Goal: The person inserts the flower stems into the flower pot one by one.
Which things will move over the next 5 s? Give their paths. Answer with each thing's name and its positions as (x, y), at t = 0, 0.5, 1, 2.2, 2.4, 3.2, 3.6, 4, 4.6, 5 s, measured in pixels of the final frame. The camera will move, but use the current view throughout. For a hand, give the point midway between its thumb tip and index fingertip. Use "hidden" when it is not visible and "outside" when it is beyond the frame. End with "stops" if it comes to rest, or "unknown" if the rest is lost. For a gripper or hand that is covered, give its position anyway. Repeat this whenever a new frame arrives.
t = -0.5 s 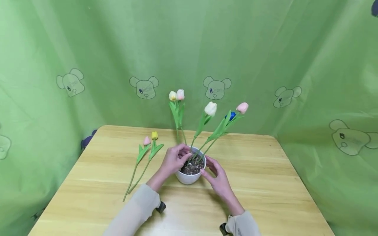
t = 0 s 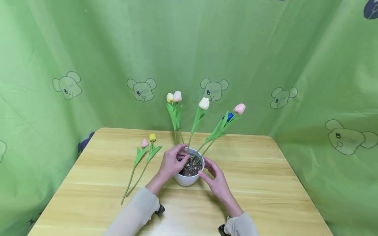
white tulip: (196, 123) (193, 123) (197, 143) (197, 143) (199, 141) (195, 119) (196, 115) (184, 116) (185, 121) (184, 125)

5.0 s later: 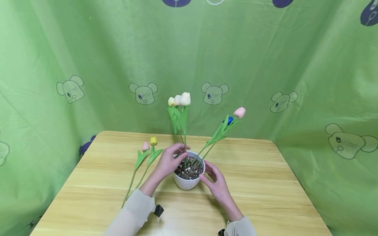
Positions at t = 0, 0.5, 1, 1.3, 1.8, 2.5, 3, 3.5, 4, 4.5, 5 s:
white tulip: (185, 128) (187, 137) (188, 139) (190, 137) (188, 136) (186, 138) (188, 138) (188, 135) stops
left hand: (198, 151) (198, 158) (199, 162) (200, 159) (199, 151) (197, 153) (198, 154) (197, 151) (196, 149) (196, 149) (190, 148)

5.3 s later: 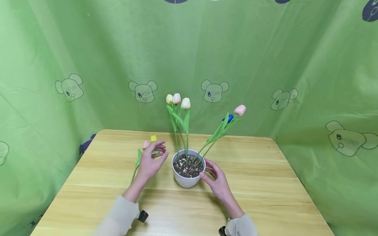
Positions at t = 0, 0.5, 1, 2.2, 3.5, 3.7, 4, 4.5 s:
pink tulip: (136, 166) (136, 166) (136, 166) (137, 168) (148, 153) (152, 150) (163, 143) (177, 135)
left hand: (176, 147) (147, 155) (144, 165) (147, 171) (158, 159) (162, 158) (172, 152) (187, 146)

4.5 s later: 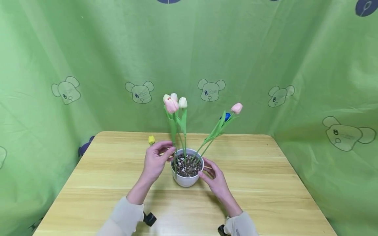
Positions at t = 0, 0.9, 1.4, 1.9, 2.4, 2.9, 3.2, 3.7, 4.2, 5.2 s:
pink tulip: (174, 135) (188, 133) (194, 138) (197, 142) (200, 144) (202, 145) (203, 146) (207, 149) (205, 145) (206, 142)
left hand: (184, 146) (198, 143) (203, 148) (205, 154) (206, 155) (206, 158) (206, 158) (207, 161) (206, 161) (206, 158)

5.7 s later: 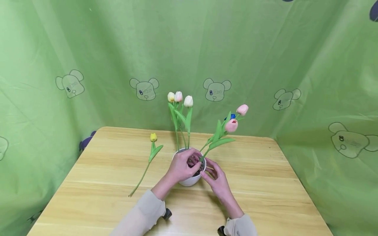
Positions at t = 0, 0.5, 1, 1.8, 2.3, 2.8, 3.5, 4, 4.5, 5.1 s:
yellow tulip: (149, 162) (149, 162) (149, 162) (149, 162) (151, 163) (148, 162) (149, 168) (149, 162) (152, 150) (160, 141)
left hand: (210, 159) (201, 152) (173, 152) (153, 166) (157, 170) (151, 167) (157, 173) (158, 168) (161, 162) (170, 157)

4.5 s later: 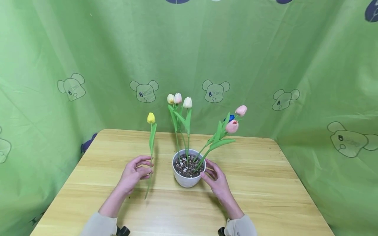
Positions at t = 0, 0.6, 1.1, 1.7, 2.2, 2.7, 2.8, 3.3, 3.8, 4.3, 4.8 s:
yellow tulip: (152, 151) (165, 142) (170, 131) (172, 127) (177, 132) (183, 139) (184, 138) (172, 139) (182, 135) stops
left hand: (161, 163) (169, 158) (179, 150) (186, 146) (191, 153) (194, 158) (194, 158) (190, 156) (191, 157) (191, 159) (191, 161)

